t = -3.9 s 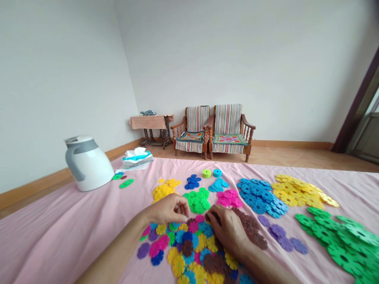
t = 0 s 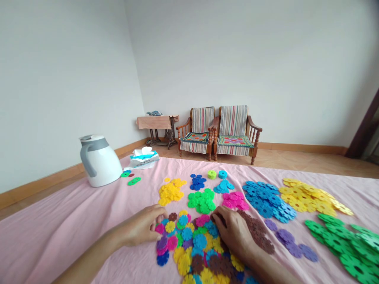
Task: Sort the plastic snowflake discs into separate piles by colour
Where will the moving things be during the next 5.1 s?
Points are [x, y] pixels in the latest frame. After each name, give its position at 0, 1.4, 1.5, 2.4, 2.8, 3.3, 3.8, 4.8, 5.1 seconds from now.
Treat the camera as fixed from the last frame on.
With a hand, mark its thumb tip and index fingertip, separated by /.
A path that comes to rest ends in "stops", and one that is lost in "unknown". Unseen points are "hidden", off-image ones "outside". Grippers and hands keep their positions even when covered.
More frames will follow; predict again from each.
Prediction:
dark blue snowflake disc: [163, 258] [158, 240] [171, 221] hidden hidden hidden hidden hidden hidden
green snowflake disc: hidden hidden [158, 231] [157, 231] [159, 229] [199, 193] hidden hidden hidden
left hand: [161, 238]/[167, 225] [160, 234]/[162, 238] [171, 217]/[173, 218] [159, 229]/[164, 218] [159, 231]/[160, 224] [198, 194]/[198, 191] [187, 216]/[187, 212] [198, 253]/[208, 241] [198, 253]/[207, 240]

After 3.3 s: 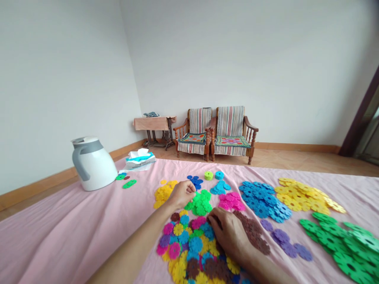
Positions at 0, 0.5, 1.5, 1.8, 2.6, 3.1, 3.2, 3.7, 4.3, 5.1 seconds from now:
light blue snowflake disc: [195, 245] [195, 245] [196, 245] [196, 244] [195, 245] [199, 226] [200, 225] [218, 182] hidden hidden
left hand: [194, 196]/[194, 193] [183, 219]/[183, 215] [194, 258]/[204, 244] [194, 258]/[203, 244] [195, 252]/[196, 241] [200, 223]/[196, 220] [199, 220]/[195, 218] [187, 206]/[187, 209] stops
right hand: [213, 216]/[210, 224] [212, 217]/[210, 224] [212, 217]/[210, 224] [212, 217]/[209, 224] [212, 217]/[210, 223] [203, 228]/[201, 231] [206, 225]/[205, 230] [218, 182]/[220, 180] [223, 192]/[223, 196] [209, 229]/[207, 231]

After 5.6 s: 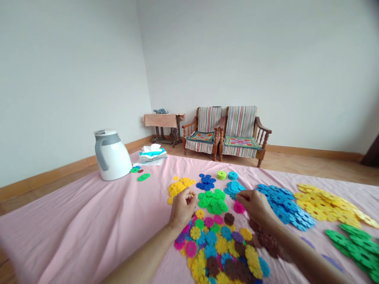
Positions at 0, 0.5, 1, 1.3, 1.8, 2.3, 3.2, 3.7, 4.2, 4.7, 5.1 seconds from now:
light blue snowflake disc: [226, 233] [226, 232] [225, 231] [226, 231] [231, 194] [235, 188] hidden hidden hidden hidden hidden
light blue snowflake disc: [211, 237] [211, 237] [211, 237] [211, 237] [211, 237] [211, 237] [211, 239] [229, 190] hidden hidden hidden
right hand: [238, 196]/[241, 208] [234, 184]/[236, 182] [231, 232]/[227, 226] [233, 234]/[230, 228] [233, 195]/[234, 197] [232, 182]/[234, 182] [220, 244]/[214, 237] [228, 190]/[231, 192] [233, 193]/[232, 196] [232, 226]/[228, 224] [230, 221]/[229, 219]

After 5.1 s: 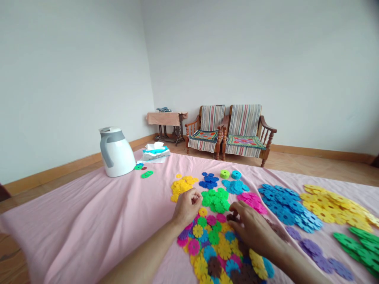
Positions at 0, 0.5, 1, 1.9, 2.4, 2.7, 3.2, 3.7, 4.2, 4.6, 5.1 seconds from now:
brown snowflake disc: [232, 217] [243, 206] hidden hidden hidden hidden hidden hidden hidden hidden hidden
brown snowflake disc: hidden [231, 219] [231, 219] [251, 215] hidden hidden hidden hidden hidden hidden hidden
yellow snowflake disc: [250, 234] [250, 234] [250, 234] [250, 234] [248, 231] [250, 232] [254, 256] [237, 236] [221, 210] [221, 212] [182, 182]
left hand: [201, 198]/[202, 202] [201, 198]/[202, 202] [201, 198]/[202, 202] [202, 199]/[202, 202] [201, 198]/[202, 203] [201, 199]/[202, 203] [202, 198]/[202, 203] [211, 205]/[211, 210] [224, 214]/[222, 217] [227, 218]/[221, 216] [183, 184]/[183, 185]
right hand: [233, 220]/[232, 218] [243, 208]/[240, 215] [260, 213]/[259, 220] [255, 215]/[251, 220] [256, 234]/[245, 228] [255, 230]/[254, 232] [270, 261]/[258, 251] [246, 238]/[247, 236] [232, 212]/[232, 213] [224, 216]/[227, 217] [227, 212]/[229, 215]

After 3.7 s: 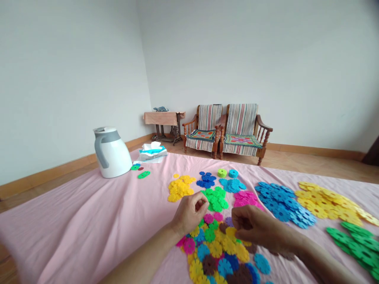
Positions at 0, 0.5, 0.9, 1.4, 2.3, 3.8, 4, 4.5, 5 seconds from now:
yellow snowflake disc: [234, 234] [218, 209] [218, 211] [179, 182] hidden hidden hidden hidden hidden
left hand: [208, 204]/[208, 209] [221, 213]/[219, 216] [224, 217]/[218, 215] [180, 184]/[181, 185] [193, 192]/[198, 192] [224, 227]/[229, 224] [224, 228]/[229, 230] [214, 214]/[215, 221] [215, 217]/[214, 226]
right hand: [243, 236]/[243, 234] [229, 211]/[229, 212] [221, 215]/[224, 216] [225, 211]/[226, 214] [236, 224]/[232, 223] [235, 253]/[228, 224] [242, 244]/[234, 229] [256, 247]/[252, 248] [260, 239]/[255, 237]

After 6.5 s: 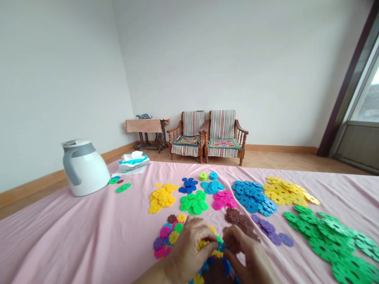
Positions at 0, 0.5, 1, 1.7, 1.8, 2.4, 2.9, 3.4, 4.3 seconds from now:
dark blue snowflake disc: [220, 246] [197, 184] [197, 180] hidden hidden hidden hidden hidden hidden
pink snowflake disc: hidden [188, 227] [188, 227] [189, 228] [190, 227] [212, 197] hidden hidden hidden
pink snowflake disc: [201, 225] [201, 225] [201, 225] [201, 225] [201, 225] [201, 225] [201, 225] [201, 225] [211, 201]
left hand: [220, 246]/[217, 248] [199, 186]/[200, 190] [200, 180]/[201, 182] [185, 234]/[193, 228] [187, 231]/[193, 228] [211, 196]/[214, 199] [197, 203]/[201, 205] [193, 233]/[198, 225] [209, 201]/[211, 207]
right hand: [225, 250]/[225, 250] [230, 238]/[230, 245] unknown

